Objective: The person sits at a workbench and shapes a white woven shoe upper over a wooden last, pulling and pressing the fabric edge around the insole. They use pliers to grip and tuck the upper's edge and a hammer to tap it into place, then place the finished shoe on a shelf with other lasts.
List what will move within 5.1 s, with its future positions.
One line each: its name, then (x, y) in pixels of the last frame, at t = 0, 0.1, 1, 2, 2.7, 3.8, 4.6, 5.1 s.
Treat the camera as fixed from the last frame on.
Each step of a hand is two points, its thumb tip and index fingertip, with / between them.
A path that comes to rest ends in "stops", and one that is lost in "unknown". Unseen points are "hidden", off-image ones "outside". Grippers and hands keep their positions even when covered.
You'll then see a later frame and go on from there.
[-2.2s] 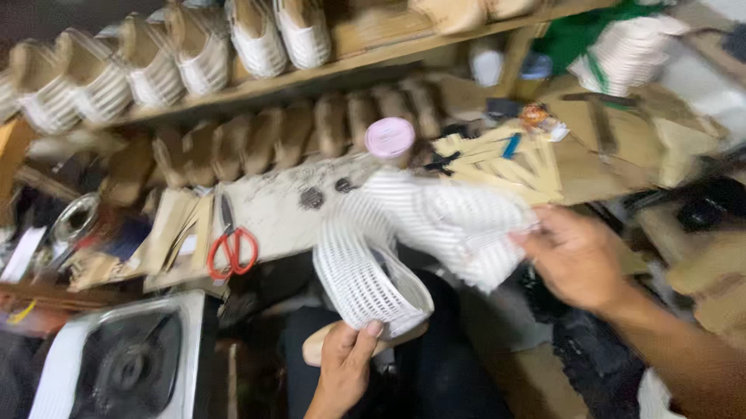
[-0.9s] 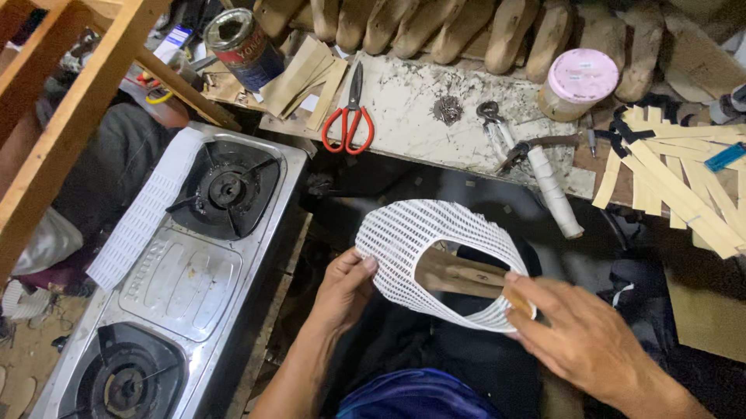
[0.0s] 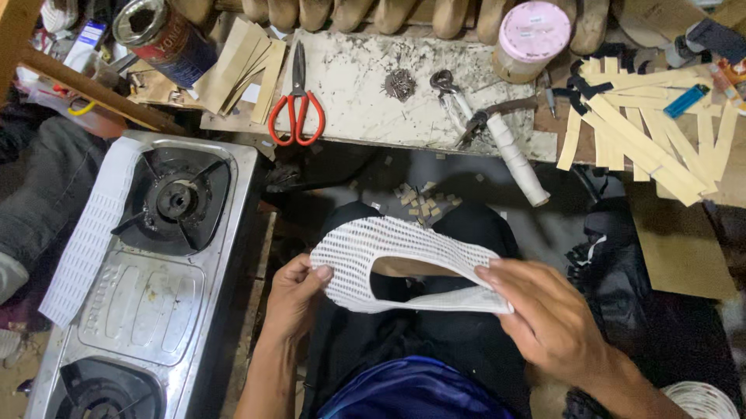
white woven shoe upper: (390, 247) (380, 243) (383, 263) (391, 289) (392, 315) (395, 324) (434, 299) (439, 283)
wooden shoe last with insole: (414, 270) (422, 259) (427, 252) (435, 282) (428, 309) (432, 315) (474, 283) (487, 275)
left hand: (326, 268)/(326, 270) (336, 256)/(335, 262) (344, 238)/(342, 243) (333, 275)/(336, 278) (330, 283)/(331, 284) (336, 291)/(336, 294) (382, 273)/(380, 279) (389, 281)/(388, 289)
right hand: (501, 304)/(489, 268) (494, 294)/(480, 254) (474, 273)/(477, 249) (501, 291)/(493, 268) (488, 354)/(477, 311) (510, 331)/(505, 303) (556, 276)/(563, 266) (425, 315)/(432, 293)

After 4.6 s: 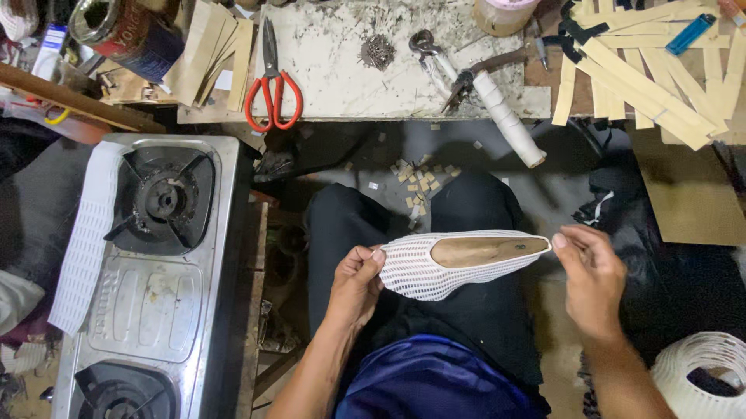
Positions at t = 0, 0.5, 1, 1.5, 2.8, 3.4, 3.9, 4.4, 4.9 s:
white woven shoe upper: (434, 274) (436, 257) (452, 242) (349, 244) (411, 258) (421, 254) (422, 255) (429, 272) (440, 298)
wooden shoe last with insole: (472, 254) (481, 243) (454, 260) (361, 226) (401, 282) (405, 273) (405, 273) (410, 277) (424, 293)
pliers with white-wrapped handles: (435, 63) (435, 63) (435, 63) (435, 63) (435, 63) (428, 61) (440, 33) (440, 223) (466, 258)
left hand: (378, 252)/(377, 258) (385, 260)/(384, 268) (429, 272)/(412, 223) (299, 186)/(310, 173) (385, 242)/(378, 227) (398, 236)/(395, 216) (402, 239)/(399, 214) (411, 245)/(409, 220) (435, 261)/(437, 232)
right hand: (559, 238)/(565, 227) (424, 291)/(427, 268) (460, 270)/(469, 242) (443, 243)/(431, 218) (446, 293)/(441, 269) (415, 79)/(428, 50) (441, 12)/outside (441, 234)/(433, 235) (461, 268)/(467, 280)

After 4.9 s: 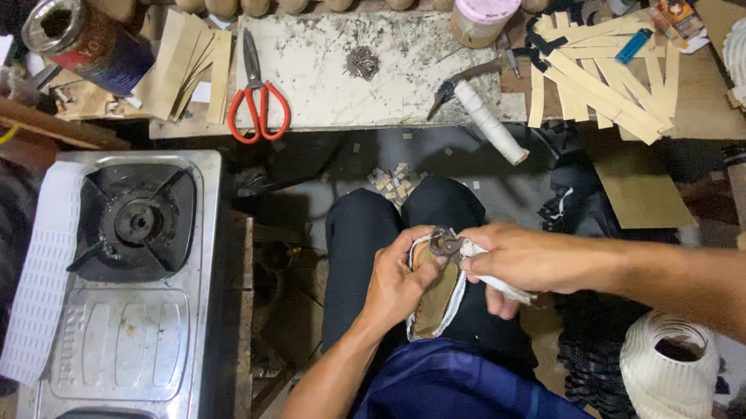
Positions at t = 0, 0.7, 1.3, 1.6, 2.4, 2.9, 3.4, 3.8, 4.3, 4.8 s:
white woven shoe upper: (449, 297) (439, 306) (433, 291) (437, 292) (407, 250) (402, 260) (387, 281) (379, 279) (398, 300) (431, 306)
wooden shoe last with insole: (432, 293) (427, 299) (422, 304) (425, 305) (399, 275) (426, 234) (396, 261) (396, 268) (410, 353) (437, 363)
pliers with white-wrapped handles: (469, 256) (461, 266) (456, 283) (434, 268) (491, 368) stops
left hand: (441, 261)/(439, 233) (428, 270)/(429, 237) (410, 253)/(414, 244) (407, 280)/(416, 241) (367, 252)/(357, 218) (324, 252)/(327, 216) (350, 268)/(361, 244) (355, 271)/(362, 244) (378, 335)/(393, 301) (398, 323)/(408, 295)
right hand: (466, 266)/(472, 277) (457, 283)/(474, 296) (451, 293)/(449, 299) (437, 286)/(448, 283) (490, 328)/(481, 309) (479, 289)/(479, 246) (454, 309)/(449, 269) (465, 317)/(449, 287) (466, 364)/(451, 312) (474, 306)/(469, 297)

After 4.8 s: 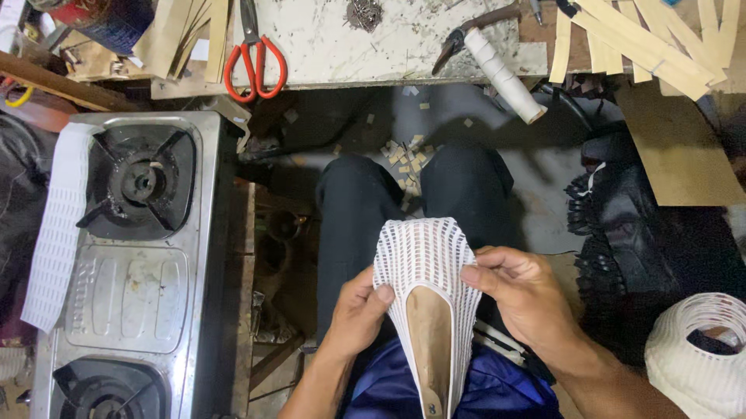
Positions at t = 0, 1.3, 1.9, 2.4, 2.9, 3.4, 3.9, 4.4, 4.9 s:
white woven shoe upper: (425, 274) (411, 254) (438, 190) (437, 189) (388, 206) (389, 201) (399, 196) (403, 196) (385, 223)
wooden shoe last with insole: (429, 332) (439, 299) (425, 203) (422, 207) (405, 213) (402, 212) (411, 208) (415, 208) (404, 209)
pliers with white-wrapped handles: (495, 341) (495, 341) (473, 329) (486, 227) (476, 202) (471, 208) (521, 191) (501, 201) (537, 226)
left hand: (389, 288)/(404, 261) (366, 253)/(418, 227) (448, 226)/(434, 197) (450, 228)/(439, 201) (451, 228)/(440, 204) (450, 225)/(441, 204) (449, 226)/(442, 201) (449, 228)/(442, 206) (476, 223)/(467, 193)
right hand: (472, 275)/(467, 265) (472, 262)/(466, 247) (474, 345)/(473, 318) (493, 243)/(474, 222) (485, 208)/(479, 208) (477, 228)/(486, 222) (520, 191)/(522, 197) (485, 216)/(487, 224) (522, 228)/(559, 185)

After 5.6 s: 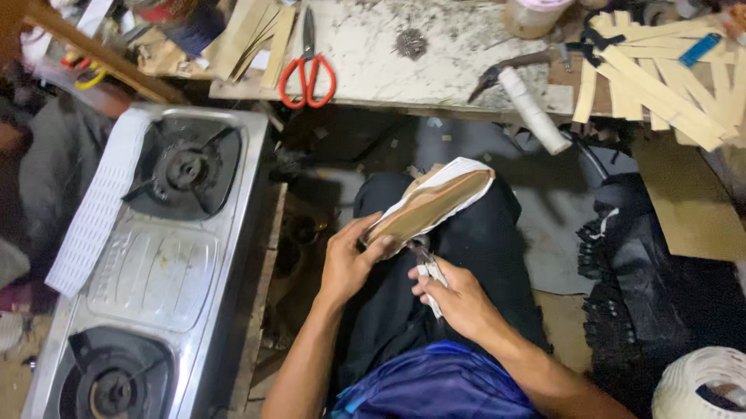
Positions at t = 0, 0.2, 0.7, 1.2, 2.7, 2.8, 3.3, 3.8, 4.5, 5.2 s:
white woven shoe upper: (434, 189) (435, 190) (433, 206) (435, 200) (446, 193) (446, 193) (441, 189) (427, 204) (403, 204) (433, 266)
wooden shoe last with insole: (431, 207) (438, 206) (420, 198) (420, 192) (434, 187) (434, 186) (444, 202) (433, 218) (439, 233) (446, 267)
pliers with white-wrapped handles: (429, 270) (425, 265) (421, 265) (420, 260) (436, 248) (436, 246) (457, 263) (540, 210) (508, 315) (515, 264)
left hand: (385, 242)/(377, 217) (391, 246)/(385, 225) (390, 258)/(389, 240) (396, 243)/(399, 217) (411, 228)/(404, 217) (411, 228)/(403, 217) (402, 231)/(399, 209) (392, 240)/(393, 217) (378, 220)/(392, 201) (454, 245)/(436, 198)
right hand: (424, 277)/(413, 273) (420, 276)/(413, 257) (424, 270)/(421, 246) (426, 275)/(423, 255) (443, 261)/(443, 248) (445, 264)/(444, 252) (438, 254)/(443, 245) (522, 213)/(520, 212) (479, 294)/(502, 280) (516, 283)/(506, 266)

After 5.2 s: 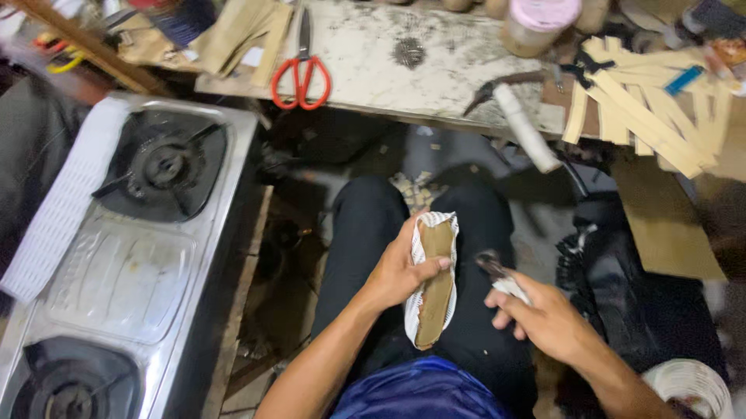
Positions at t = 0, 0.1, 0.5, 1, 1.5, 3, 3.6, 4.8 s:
white woven shoe upper: (422, 279) (430, 282) (440, 293) (439, 285) (443, 302) (451, 302) (452, 304) (444, 286)
wooden shoe last with insole: (435, 282) (443, 281) (453, 292) (455, 287) (451, 304) (459, 304) (460, 306) (460, 296)
pliers with white-wrapped handles: (502, 279) (495, 278) (472, 259) (495, 274) (483, 248) (502, 267) (497, 268) (480, 274)
left hand: (444, 259)/(428, 210) (456, 261)/(442, 212) (463, 266)/(460, 214) (462, 252)/(461, 213) (473, 262)/(463, 215) (478, 256)/(478, 219) (482, 245)/(480, 217) (468, 242)/(477, 232)
right hand: (503, 299)/(493, 281) (502, 296)/(492, 280) (512, 282)/(484, 241) (494, 285)/(487, 250) (525, 276)/(493, 233) (515, 299)/(510, 248) (503, 300)/(509, 252) (480, 302)/(494, 260)

